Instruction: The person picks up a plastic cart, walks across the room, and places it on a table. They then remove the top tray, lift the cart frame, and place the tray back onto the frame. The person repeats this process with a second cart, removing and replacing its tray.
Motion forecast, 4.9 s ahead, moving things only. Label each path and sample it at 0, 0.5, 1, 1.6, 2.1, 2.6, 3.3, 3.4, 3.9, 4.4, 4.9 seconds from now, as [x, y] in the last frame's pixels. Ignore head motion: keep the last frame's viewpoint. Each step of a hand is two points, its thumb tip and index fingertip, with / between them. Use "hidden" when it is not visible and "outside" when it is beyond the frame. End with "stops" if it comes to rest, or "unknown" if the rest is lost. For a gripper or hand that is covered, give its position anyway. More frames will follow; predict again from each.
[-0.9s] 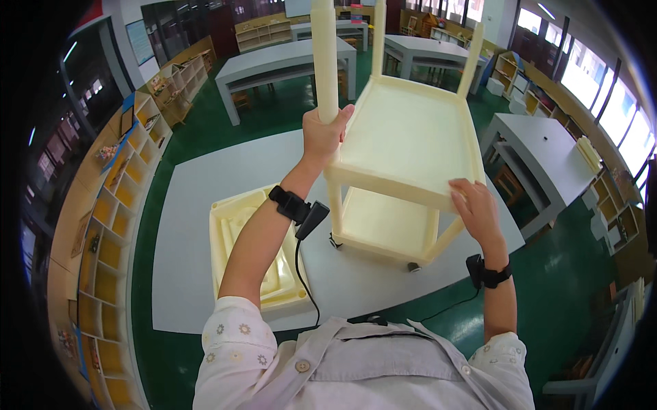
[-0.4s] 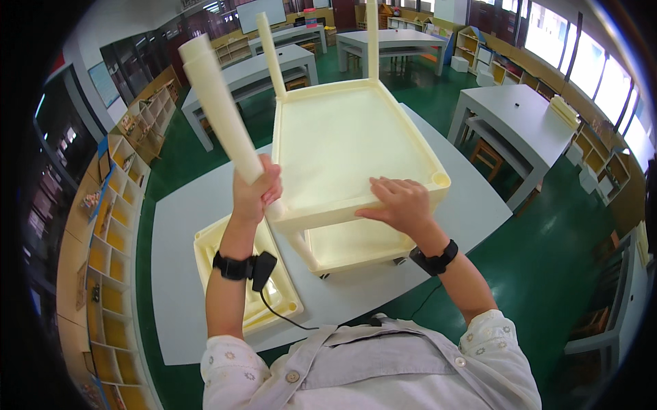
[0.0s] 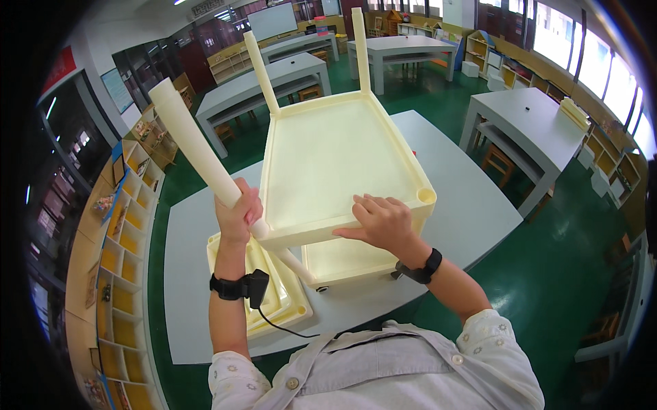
cream plastic two-tier cart: [341, 187] [339, 184] [337, 183] [347, 180] [342, 166] [354, 161] [355, 174] [355, 175] [350, 181] [361, 183] [365, 183]
cream plastic post: [201, 154] [210, 144] [219, 151] [216, 229] [229, 267] hidden hidden hidden hidden hidden hidden
cream plastic post: [262, 74] [239, 74] [239, 74] [222, 95] [215, 101] [237, 111] [228, 145] [227, 147] [196, 153] [223, 264] hidden
cream plastic post: [361, 51] [340, 46] [340, 46] [309, 57] [267, 60] [264, 64] [209, 91] [209, 91] [209, 91] [200, 114] [181, 126]
left hand: [252, 187]/[244, 203] [265, 187]/[254, 203] [266, 202]/[258, 214] [214, 229]/[219, 239] [247, 267]/[231, 258] [268, 136]/[247, 133] [283, 182]/[281, 201] [282, 181]/[280, 200] [261, 209]/[252, 220] [229, 272]/[220, 271] [251, 185]/[231, 171]
right hand: [338, 228]/[365, 212] [347, 230]/[376, 214] [353, 229]/[377, 207] [402, 185]/[405, 176] [359, 202]/[369, 176] [415, 168]/[418, 163] [355, 219]/[368, 179] [355, 220]/[367, 179] [345, 232]/[361, 189] [387, 196]/[390, 177] [330, 251]/[336, 222]

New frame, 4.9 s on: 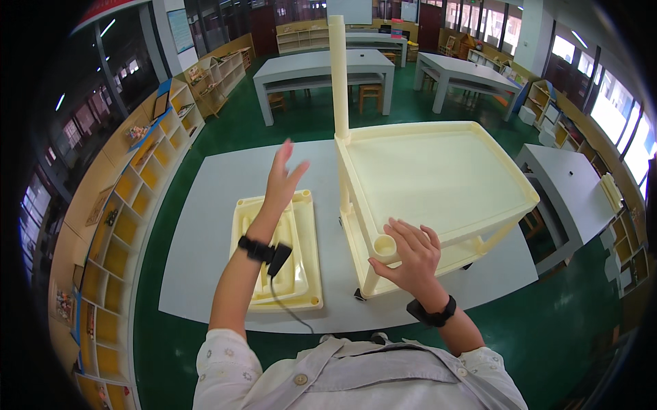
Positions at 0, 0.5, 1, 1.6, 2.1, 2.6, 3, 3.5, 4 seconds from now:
cream plastic two-tier cart: [429, 200] [429, 197] [423, 194] [399, 185] [396, 187] [401, 187] [398, 189] [401, 188] [405, 184]
cream plastic post: [340, 78] [350, 92] [374, 122] [312, 115] [246, 108] [258, 233] stops
left hand: [306, 164]/[287, 143] [362, 143]/[357, 149] [385, 203]/[367, 214] [347, 181]/[337, 198] [256, 117]/[259, 132] [284, 232]/[282, 220] [329, 252]/[338, 229] [325, 236]/[343, 251] [329, 201]/[331, 194]
right hand: [374, 255]/[389, 229] [473, 261]/[468, 250] [400, 254]/[416, 225] [374, 245]/[393, 214] [382, 238]/[396, 210] [492, 237]/[481, 226] [491, 241]/[479, 229] [495, 233]/[476, 240] [421, 249]/[404, 248]

